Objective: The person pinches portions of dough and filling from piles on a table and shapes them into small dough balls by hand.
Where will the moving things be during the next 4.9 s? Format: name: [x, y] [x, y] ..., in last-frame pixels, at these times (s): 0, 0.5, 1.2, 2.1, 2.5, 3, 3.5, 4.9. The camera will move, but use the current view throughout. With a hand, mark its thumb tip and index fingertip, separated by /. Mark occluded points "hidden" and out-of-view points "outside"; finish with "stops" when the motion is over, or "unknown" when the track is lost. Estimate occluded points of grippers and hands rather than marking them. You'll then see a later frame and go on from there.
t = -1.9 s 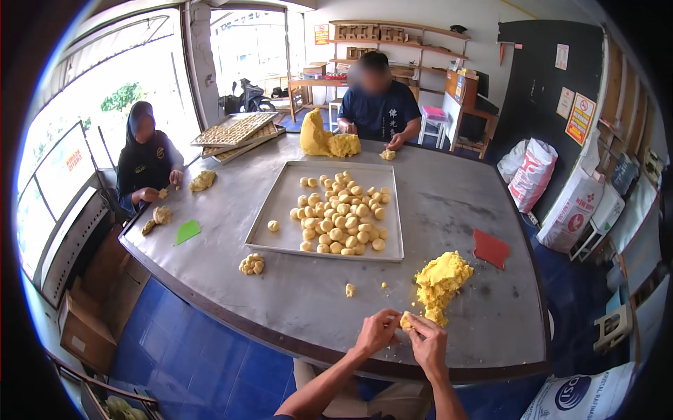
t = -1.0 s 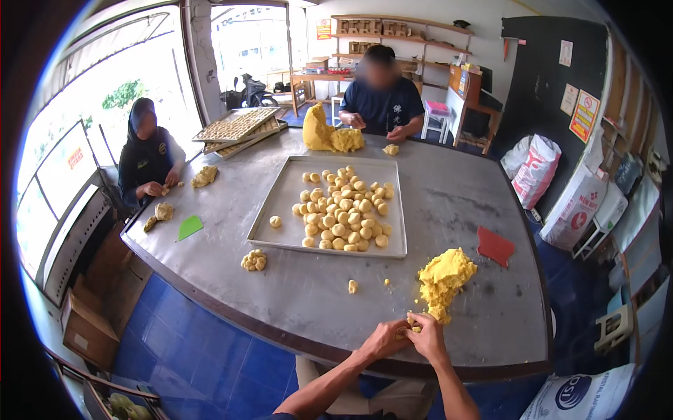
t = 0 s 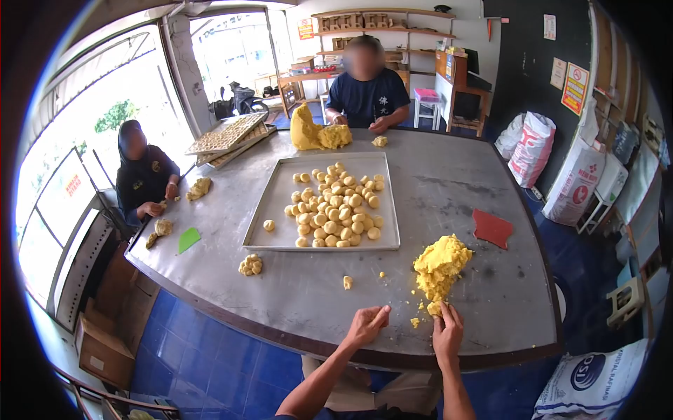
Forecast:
small pale dough piece: [347, 282] [347, 282] [347, 282] hidden hidden hidden [369, 315] [391, 319]
pinch of yellow filling: [434, 309] [435, 308] [435, 308] [435, 302] [438, 303] [438, 303] [438, 303] [394, 319]
left hand: [389, 306]/[382, 324] [380, 309]/[381, 315] [375, 287]/[369, 292] [354, 287]/[356, 283] [376, 299]/[364, 292] [381, 294]/[374, 288] [365, 315]/[360, 307] [395, 322]/[390, 316]
right hand: [437, 319]/[444, 303] [437, 318]/[443, 302] [437, 318]/[443, 303] [443, 311]/[441, 300] [450, 327]/[450, 304] [449, 314]/[445, 307] [451, 337]/[446, 318] [395, 324]/[391, 313]

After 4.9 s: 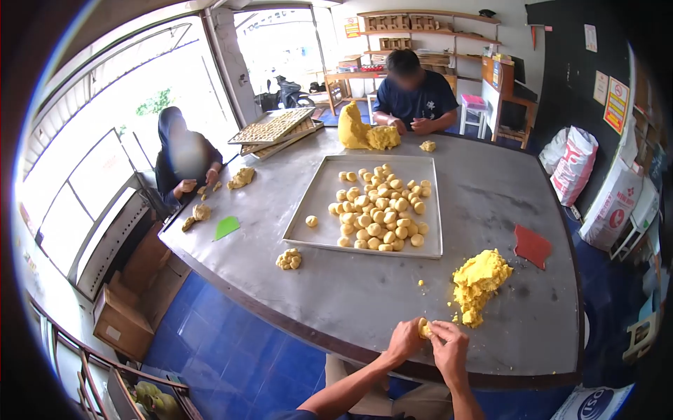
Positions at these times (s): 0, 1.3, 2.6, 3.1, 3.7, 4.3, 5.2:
cluster of pale dough pieces: [288, 259] [288, 259] [288, 259] [288, 259] [315, 270] [346, 270] [344, 270]
pinch of yellow filling: hidden [474, 318] [418, 283] [455, 322] [456, 317] [468, 328] [487, 326]
left hand: [427, 333]/[423, 325] [411, 318]/[415, 323] [405, 334]/[407, 321] [334, 243]/[328, 231] [317, 261]/[313, 254] [337, 273]/[330, 270] [337, 278]/[335, 277]
right hand: [428, 335]/[426, 324] [476, 329]/[479, 312] [427, 283]/[417, 279] [466, 322]/[457, 316] [455, 321]/[460, 312] [467, 336]/[471, 322] [486, 334]/[495, 318]

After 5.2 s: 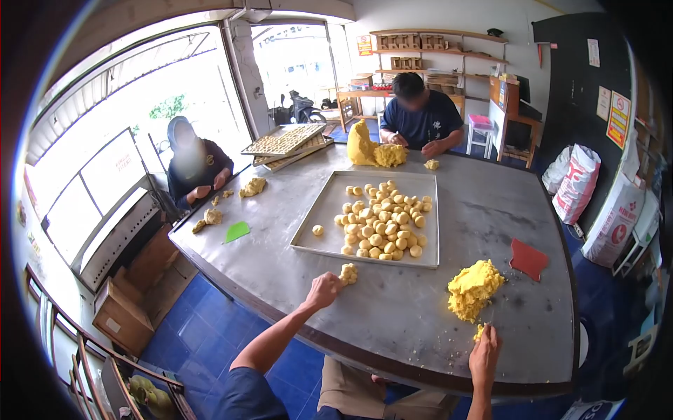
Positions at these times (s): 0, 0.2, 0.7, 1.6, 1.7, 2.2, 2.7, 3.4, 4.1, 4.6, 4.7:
small pale dough piece: hidden [337, 284] [356, 297] [393, 322] [397, 325] [413, 328] [413, 336] [416, 340] [411, 331] stops
pinch of yellow filling: [480, 333] [470, 327] [467, 329] [467, 325] [467, 325] [468, 339] hidden hidden hidden hidden hidden
left hand: [338, 283]/[337, 282] [334, 297]/[337, 286] [409, 321]/[397, 316] [395, 322]/[395, 312] [389, 329]/[391, 319] [411, 321]/[412, 321] [417, 342]/[416, 334] [422, 347]/[421, 337] [403, 320]/[410, 329] [408, 314]/[414, 321] [408, 316]/[414, 322]
right hand: [479, 340]/[487, 325] [468, 338]/[474, 324] [466, 339]/[475, 322] [476, 349]/[479, 332] [475, 350]/[474, 334] [469, 348]/[469, 331] [414, 341]/[410, 328] [413, 345]/[418, 321] [472, 332]/[472, 321] [471, 343]/[475, 328] [471, 342]/[475, 328]

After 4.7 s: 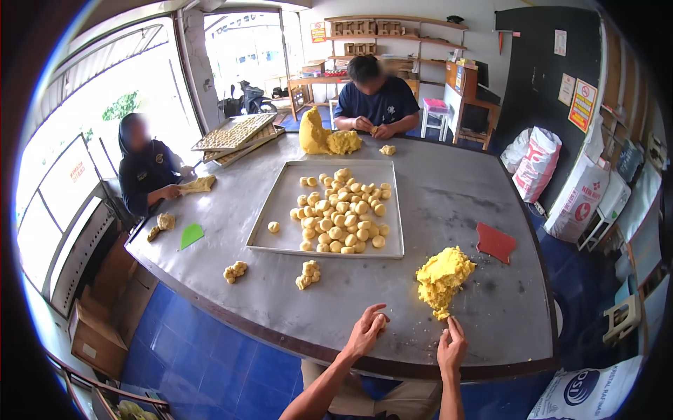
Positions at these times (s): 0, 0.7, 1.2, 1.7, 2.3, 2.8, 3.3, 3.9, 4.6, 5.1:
cluster of pale dough pieces: [308, 275] [308, 275] [308, 275] [308, 265] [325, 290] stops
small pale dough piece: hidden hidden hidden hidden hidden [323, 272] hidden hidden hidden [364, 322]
left hand: [380, 312]/[387, 318] [371, 321]/[368, 320] [377, 319]/[376, 307] [319, 266]/[309, 258] [316, 282]/[307, 276] [322, 264]/[334, 264] [363, 312]/[363, 305] [382, 300]/[374, 288] [378, 304]/[372, 293] [357, 321]/[356, 314]
right hand: [448, 331]/[451, 317] [448, 331]/[452, 316] [447, 331]/[451, 317] [448, 331]/[452, 318] [447, 331]/[452, 318] [446, 331]/[451, 318] [443, 331]/[453, 316] [447, 313]/[448, 302] [438, 305]/[446, 288] [435, 317]/[439, 306]

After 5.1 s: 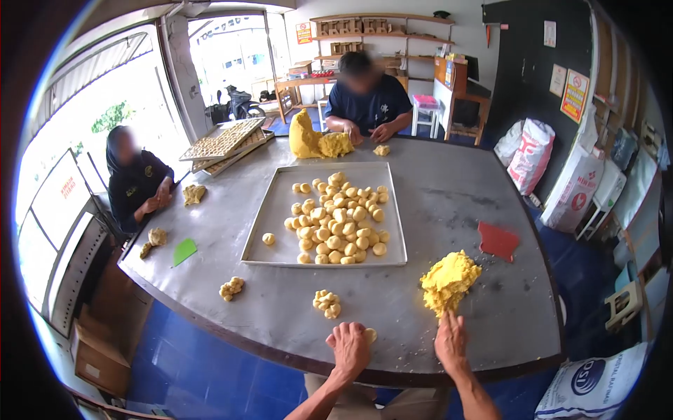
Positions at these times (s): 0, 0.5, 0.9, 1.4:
pinch of yellow filling: hidden [444, 318] [445, 330] [443, 340]
right hand: [443, 324]/[446, 313] [441, 325]/[447, 315] [444, 336]/[447, 327] [442, 346]/[444, 329]

